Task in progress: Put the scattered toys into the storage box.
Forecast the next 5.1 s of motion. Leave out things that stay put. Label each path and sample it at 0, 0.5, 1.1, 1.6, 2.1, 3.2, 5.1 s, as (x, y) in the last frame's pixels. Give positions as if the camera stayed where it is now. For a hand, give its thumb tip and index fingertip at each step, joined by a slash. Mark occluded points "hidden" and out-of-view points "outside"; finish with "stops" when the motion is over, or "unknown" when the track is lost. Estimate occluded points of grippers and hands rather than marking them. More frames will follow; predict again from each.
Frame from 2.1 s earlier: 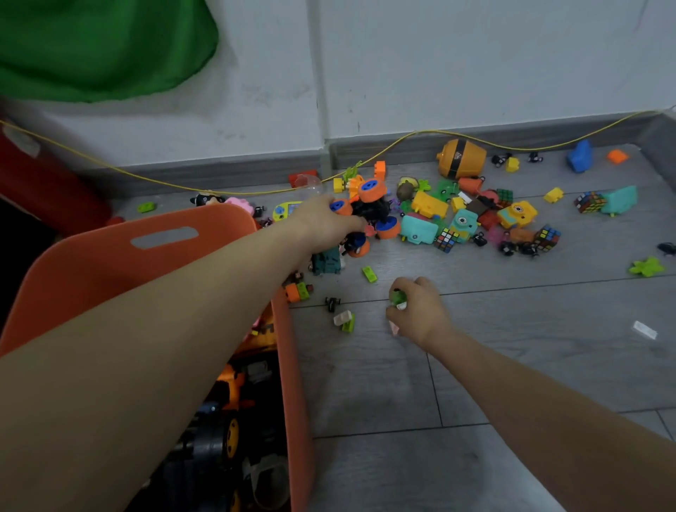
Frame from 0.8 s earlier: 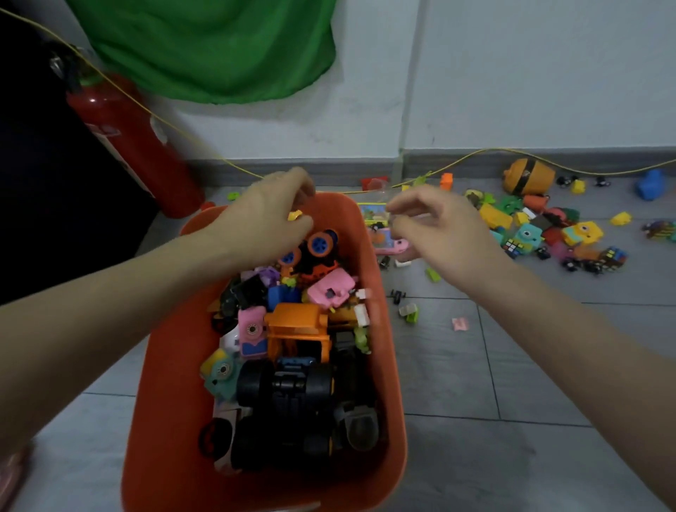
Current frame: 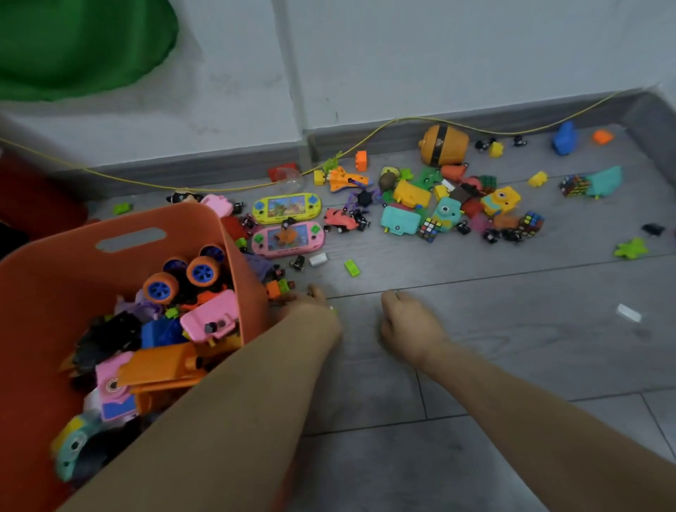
small pale pink block: (413, 284) (434, 261) hidden hidden hidden hidden hidden
teal box-shaped toy: (400, 220) (400, 220) (400, 220) (381, 230) (403, 235) (398, 249) hidden
teal one-eyed toy: (447, 212) (447, 212) (447, 212) (447, 212) (447, 212) (424, 227) (136, 232)
mini puzzle cube: (429, 229) (429, 229) hidden hidden (434, 243) hidden hidden
left hand: (330, 328)/(309, 289) (350, 290)/(345, 269) (357, 267)/(351, 248) (360, 256)/(349, 249) (385, 224)/(379, 219) (400, 266)/(380, 247) unknown
right hand: (387, 317)/(388, 310) (423, 244)/(423, 246) (395, 235)/(404, 206) (380, 244)/(390, 223) (425, 244)/(433, 233) (419, 239)/(435, 222) (43, 255)/(76, 235)

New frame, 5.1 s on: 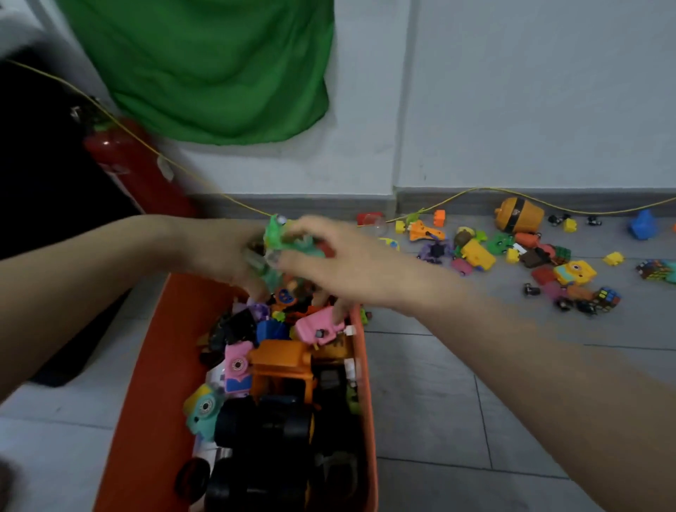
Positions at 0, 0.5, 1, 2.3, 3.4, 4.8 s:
orange storage box: (248, 396) (248, 396) (169, 396) (144, 349) stops
teal one-eyed toy: (301, 248) (160, 290) stops
pink and teal toy camera: (303, 279) (303, 279) (303, 279) (303, 279) (318, 324) (311, 265)
black and lime toy vehicle: hidden hidden hidden (315, 267) (315, 294) (323, 271)
orange and green block toy: (355, 316) (355, 316) (355, 316) (355, 316) (377, 323) (381, 334)
right hand: (274, 253)/(280, 243) (336, 283)/(340, 267) (243, 302)/(252, 277) (351, 322)/(359, 266) (373, 335)/(374, 314) (370, 337)/(371, 328)

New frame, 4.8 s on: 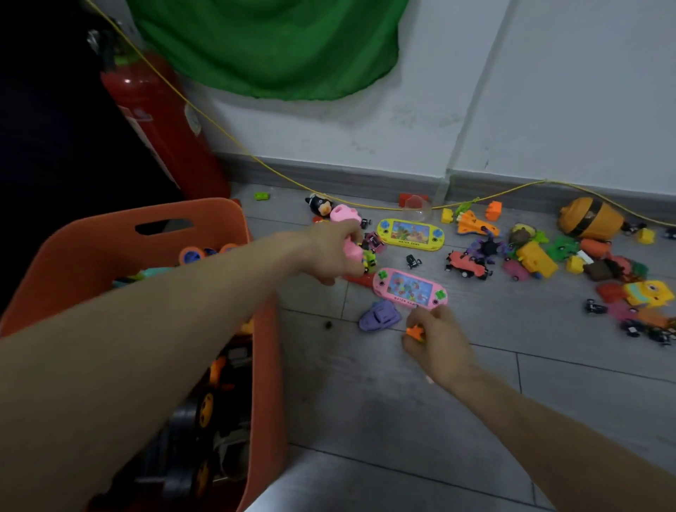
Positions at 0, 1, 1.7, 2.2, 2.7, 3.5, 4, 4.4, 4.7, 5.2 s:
pink and teal toy camera: (352, 251) hidden (93, 362) stops
black and lime toy vehicle: (367, 260) (159, 308) stops
orange and green block toy: (415, 333) (185, 311) (185, 311) (185, 311) (185, 311) (185, 311) (185, 311) (185, 311) (185, 311) hidden
pink handheld water game: (410, 289) (410, 289) (408, 287) (403, 288) (417, 306) (406, 258) (400, 267) (406, 275) (419, 281) (404, 226)
flat red plate: (361, 280) (361, 280) (361, 280) (361, 280) (361, 280) (357, 273) (366, 274) (366, 279) (359, 299) (347, 276)
left hand: (360, 268)/(358, 244) (307, 236)/(305, 223) (381, 333)/(382, 291) (346, 304)/(339, 278) (327, 325)/(321, 302) (360, 299)/(357, 284) (362, 269)/(359, 262) (362, 278)/(363, 255) (351, 295)/(355, 276) (349, 273)/(347, 268)
right hand: (407, 337)/(410, 328) (380, 292)/(382, 276) (436, 303)/(435, 309) (402, 312)/(414, 269) (411, 328)/(421, 301) (405, 267)/(405, 249) (400, 273)/(400, 262) (405, 280)/(409, 271) (414, 282)/(420, 274) (392, 228)/(393, 220)

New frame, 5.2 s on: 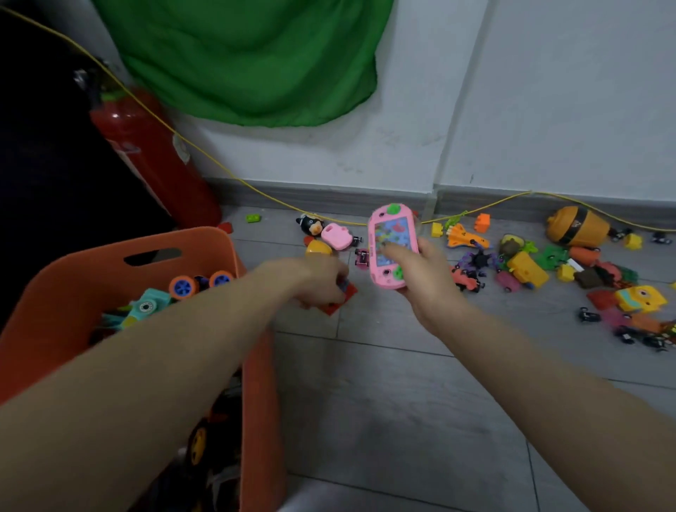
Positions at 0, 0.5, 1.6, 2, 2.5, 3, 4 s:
pink handheld water game: (393, 245) (156, 268) (172, 320) stops
flat red plate: (338, 298) (93, 350) hidden hidden hidden hidden hidden
yellow rounded capsule toy: (319, 248) (319, 248) (319, 248) (331, 254) (355, 266) (367, 278) hidden
coral red race car: (466, 280) (466, 280) (466, 280) (445, 291) (478, 249) (451, 278) (456, 314)
purple and black spinner toy: (478, 261) (478, 261) (478, 261) (478, 261) (465, 258) hidden hidden
left hand: (339, 295)/(337, 290) (93, 349)/(89, 340) (372, 283)/(355, 236) (359, 279)/(342, 256) (360, 276)/(359, 241) (376, 282)/(366, 270) (448, 310)/(444, 296)
right hand: (380, 249)/(380, 241) (101, 264)/(127, 266) (434, 293)/(440, 259) (438, 299)/(450, 287) (464, 248)/(473, 226) (436, 286)/(449, 273) (449, 317)/(454, 308)

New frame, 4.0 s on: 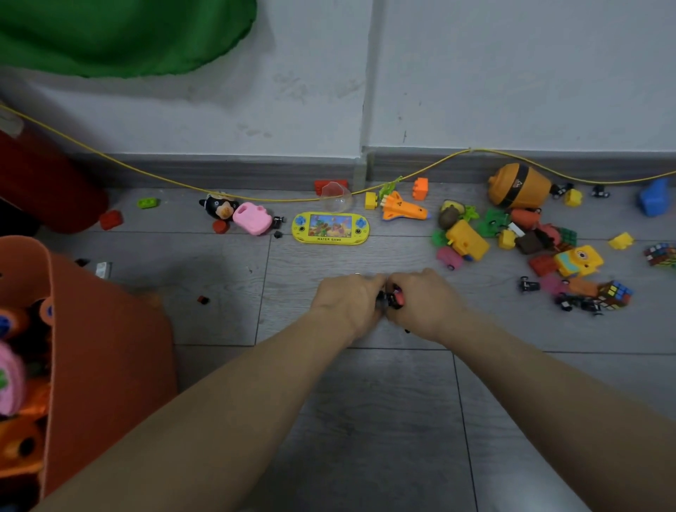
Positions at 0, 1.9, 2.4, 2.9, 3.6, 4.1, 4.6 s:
coral red race car: (396, 298) outside outside hidden hidden hidden hidden
pink toy case with handle: (252, 219) (252, 219) (252, 219) (252, 219) (266, 231) (276, 234) (281, 241)
black cartoon figure toy: (218, 207) (218, 207) (218, 207) (218, 207) (238, 211) (247, 215) (262, 229)
yellow handheld water game: (331, 228) (331, 228) (331, 228) (331, 228) (321, 233) (313, 245) (327, 262)
clear plastic dome: (335, 195) (335, 195) (335, 195) (335, 195) (336, 201) (327, 215) (336, 224)
left hand: (382, 299)/(380, 281) outside (87, 217)/(99, 214) (234, 239)/(219, 207) (282, 244)/(251, 218) (293, 249)/(256, 207) (291, 256)/(263, 216)
right hand: (385, 306)/(391, 294) outside (260, 284)/(265, 243) (307, 257)/(312, 204) (314, 254)/(332, 217) (305, 262)/(322, 233) (312, 233)/(338, 214)

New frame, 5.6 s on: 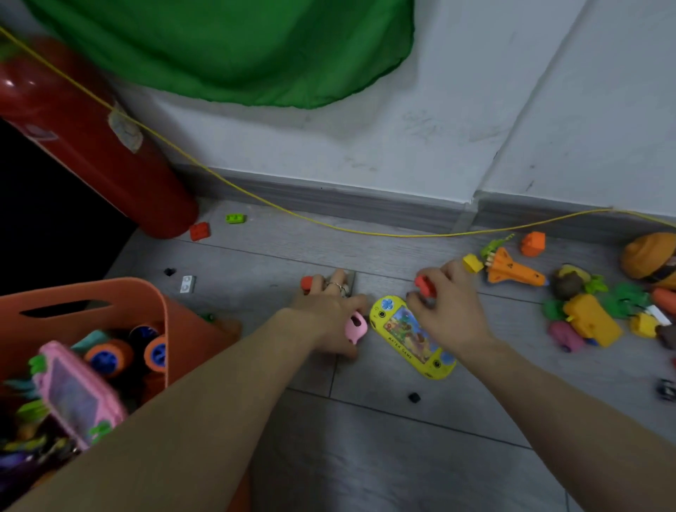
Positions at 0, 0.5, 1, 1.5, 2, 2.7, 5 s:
pink toy case with handle: (355, 327) (342, 336) (331, 317) (333, 305) (338, 312) (304, 313) outside
black cartoon figure toy: hidden hidden hidden hidden hidden (262, 316) (132, 404)
yellow handheld water game: (412, 337) (396, 357) (392, 359) (418, 332) (415, 327) (367, 321) outside
long red brick: (425, 286) (402, 342) (387, 347) (412, 319) (413, 308) (380, 289) hidden
left hand: (354, 352)/(362, 310) (353, 362)/(333, 309) (345, 333)/(318, 287) (342, 315)/(318, 279) (351, 320)/(335, 288) (331, 331)/(308, 308) (76, 258)/(95, 295)
right hand: (412, 294)/(419, 285) (377, 367)/(403, 303) (373, 373)/(393, 302) (391, 348)/(421, 273) (387, 336)/(416, 282) (355, 324)/(365, 290) (242, 331)/(195, 304)

